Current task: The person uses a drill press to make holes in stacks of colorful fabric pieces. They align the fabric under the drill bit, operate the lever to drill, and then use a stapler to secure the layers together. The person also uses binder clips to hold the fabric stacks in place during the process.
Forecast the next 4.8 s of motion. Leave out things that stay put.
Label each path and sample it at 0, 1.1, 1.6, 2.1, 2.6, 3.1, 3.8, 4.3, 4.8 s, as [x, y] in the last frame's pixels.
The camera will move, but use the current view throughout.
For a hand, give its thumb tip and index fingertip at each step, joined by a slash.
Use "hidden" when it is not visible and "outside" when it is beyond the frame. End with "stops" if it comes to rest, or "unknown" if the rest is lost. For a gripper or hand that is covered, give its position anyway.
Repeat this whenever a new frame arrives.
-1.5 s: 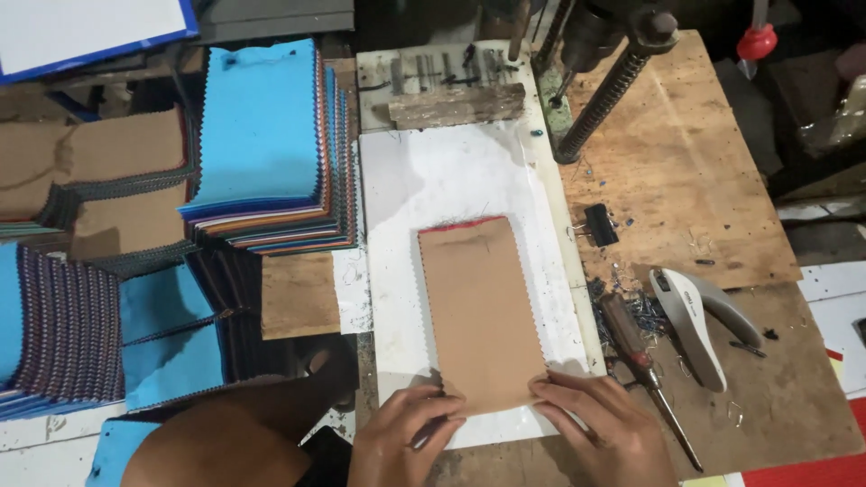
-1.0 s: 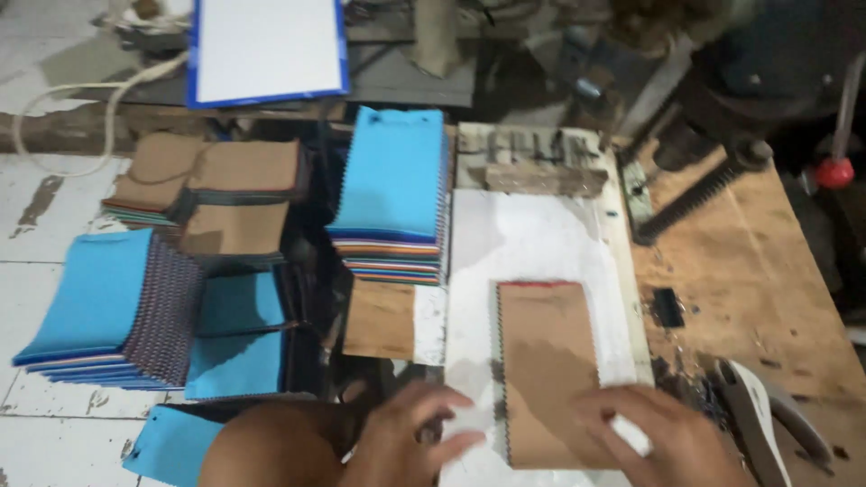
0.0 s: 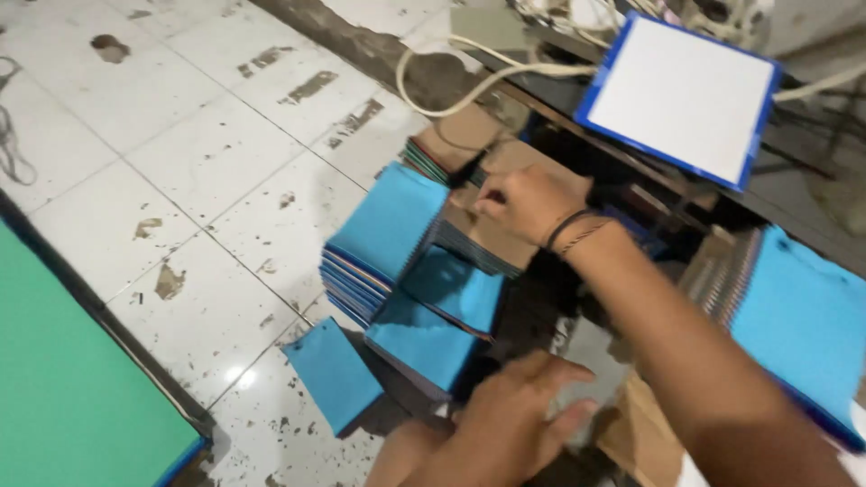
blue-topped fabric swatch stack: [388, 222] [373, 224] [513, 367] outside outside outside outside outside outside
left hand: [583, 401]/[586, 378] [376, 276]/[339, 236] [503, 371]/[488, 314] outside outside outside outside outside outside
right hand: [479, 205]/[484, 205] [382, 174]/[394, 180] [552, 342]/[549, 298] outside outside outside outside outside outside

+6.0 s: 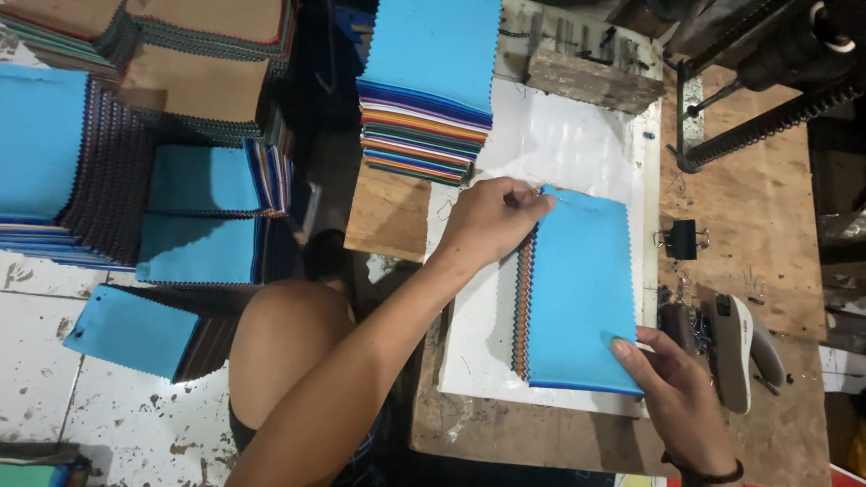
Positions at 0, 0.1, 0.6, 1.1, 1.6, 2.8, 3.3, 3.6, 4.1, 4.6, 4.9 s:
left hand: [551, 201]/[538, 214] [551, 200]/[537, 211] [554, 203]/[544, 217] [555, 208]/[534, 208] [553, 211]/[527, 210] [551, 393]/[560, 360] [550, 392]/[558, 366] [545, 389]/[553, 367] [541, 387]/[548, 367] [544, 389]/[551, 368] [553, 389]/[557, 366]
right hand: [620, 345]/[618, 344] [618, 345]/[616, 347] [616, 347]/[614, 348] [620, 335]/[620, 346] [620, 332]/[615, 339] [621, 396]/[639, 380] [657, 238]/[637, 238] [641, 231]/[626, 245] [642, 227]/[641, 237] [621, 232]/[636, 212] [612, 230]/[646, 200]

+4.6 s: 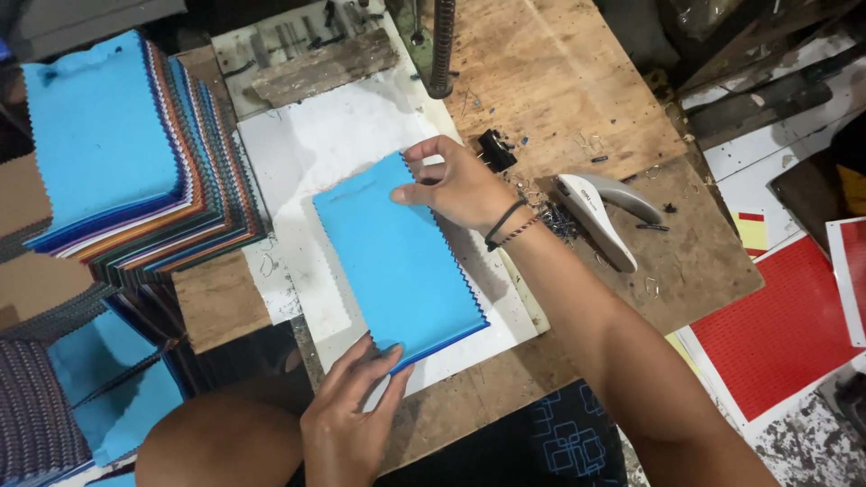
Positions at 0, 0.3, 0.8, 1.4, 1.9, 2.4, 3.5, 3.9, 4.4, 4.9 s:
black binder clip: [497, 150] [497, 150] [497, 150] [497, 150] [497, 150] [494, 148] [549, 293] [535, 298] [529, 304] [529, 304]
left hand: [408, 374]/[401, 353] [409, 371]/[397, 351] [318, 249]/[288, 225] [340, 232]/[310, 193] [425, 368]/[409, 341] [414, 363]/[412, 334] [393, 310]/[383, 279] [373, 310]/[358, 293] [384, 399]/[367, 345] [376, 398]/[368, 344]
right hand: [393, 195]/[409, 164] [393, 197]/[412, 148] [397, 169]/[400, 135] [394, 183]/[395, 120] [552, 196]/[544, 172] [504, 141]/[503, 129] [560, 312]/[557, 330] [559, 326]/[565, 294] [476, 354]/[466, 300] [426, 373]/[410, 341]

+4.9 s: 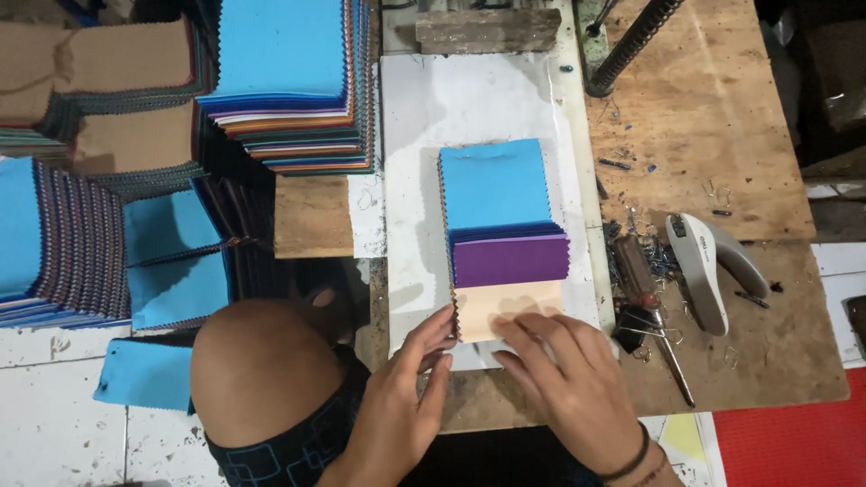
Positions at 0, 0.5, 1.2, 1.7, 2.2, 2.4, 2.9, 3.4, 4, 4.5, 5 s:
black binder clip: [633, 327] [633, 327] [633, 327] [631, 373] [533, 428] [534, 430] [533, 424] [539, 405] [524, 416] [524, 408] [509, 413]
left hand: [448, 360]/[452, 308] [452, 358]/[461, 340] [465, 333]/[462, 359] [496, 395]/[508, 389] [528, 455]/[536, 378] [516, 449]/[535, 407] [503, 423]/[513, 400] [450, 364]/[458, 343] [458, 347]/[462, 337] [453, 335]/[457, 339] [452, 338]/[456, 350]
right hand: [499, 356]/[502, 319] [499, 331]/[502, 299] [592, 334]/[620, 302] [645, 373]/[642, 357] [575, 445]/[554, 387] [533, 443]/[498, 420] [518, 457]/[509, 422] [536, 427]/[507, 459] [519, 442]/[500, 478] [535, 415]/[516, 467] [510, 433]/[493, 458]

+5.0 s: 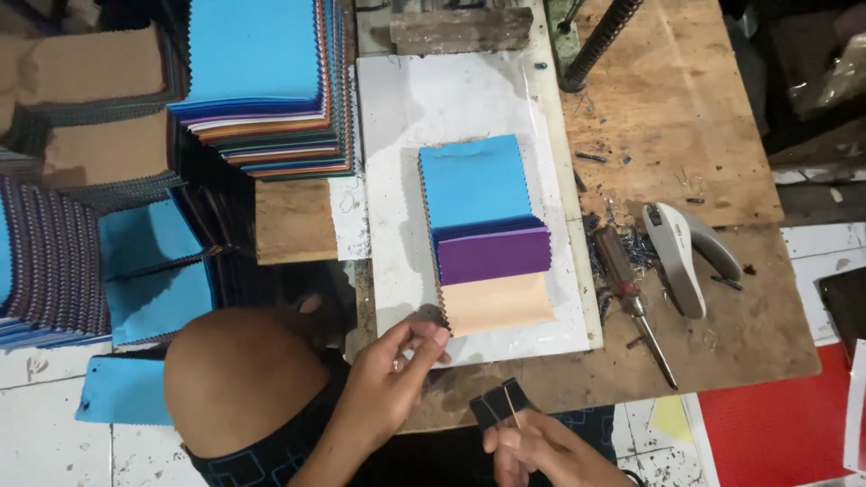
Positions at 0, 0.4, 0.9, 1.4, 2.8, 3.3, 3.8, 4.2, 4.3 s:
black binder clip: [499, 405] [498, 422] [493, 403] [462, 366] [510, 319] [505, 325] [497, 345] [460, 353] [462, 352]
left hand: [440, 333]/[445, 346] [447, 331]/[450, 341] [462, 322]/[430, 311] [464, 324]/[432, 310] [458, 322]/[432, 320] stops
right hand: [501, 424]/[486, 450] [492, 442]/[483, 464] [489, 425]/[482, 446] [467, 391]/[468, 430] [518, 343]/[506, 407] [511, 347]/[496, 414] [504, 370]/[498, 431] [476, 376]/[487, 417] [476, 375]/[489, 419]

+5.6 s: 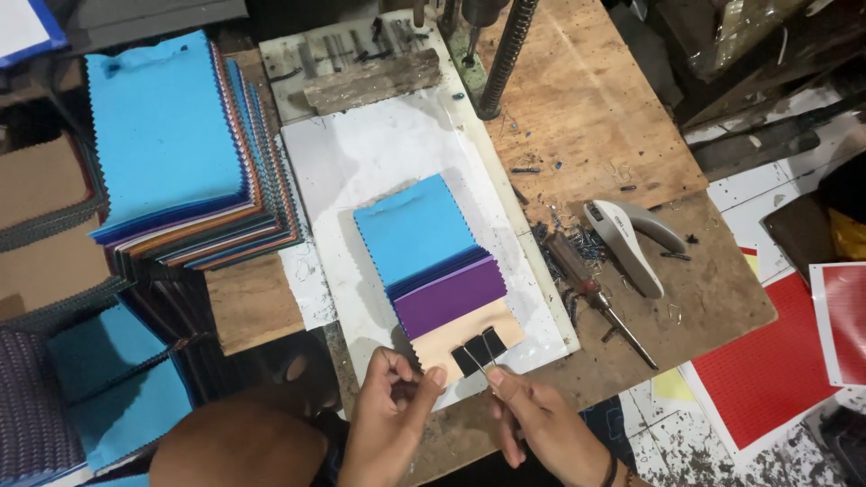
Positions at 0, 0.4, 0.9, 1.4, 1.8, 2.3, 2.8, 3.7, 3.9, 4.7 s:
blue-topped fabric swatch stack: [434, 277] [437, 279] [439, 278] [447, 277] [443, 279] [452, 295] [413, 301] [394, 309] [399, 313] [433, 307]
grey and white plier-style stapler: [631, 243] [631, 243] [631, 243] [623, 233] [618, 232] [456, 251] [395, 276] [385, 277] [380, 272] [371, 287]
left hand: [437, 367]/[411, 382] [438, 368]/[413, 378] [454, 317]/[420, 261] [394, 244]/[373, 209] [378, 210]/[378, 198] [364, 250]/[371, 232] [356, 287]/[352, 259] [345, 286]/[344, 256] [351, 290]/[351, 263] [359, 291]/[358, 267]
right hand: [491, 368]/[493, 428] [486, 364]/[485, 426] [575, 314]/[573, 305] [645, 229]/[630, 197] [630, 233]/[633, 213] [456, 264]/[439, 218] [406, 288]/[384, 250] [385, 277]/[392, 257] [390, 285]/[384, 259] [377, 302]/[357, 261]

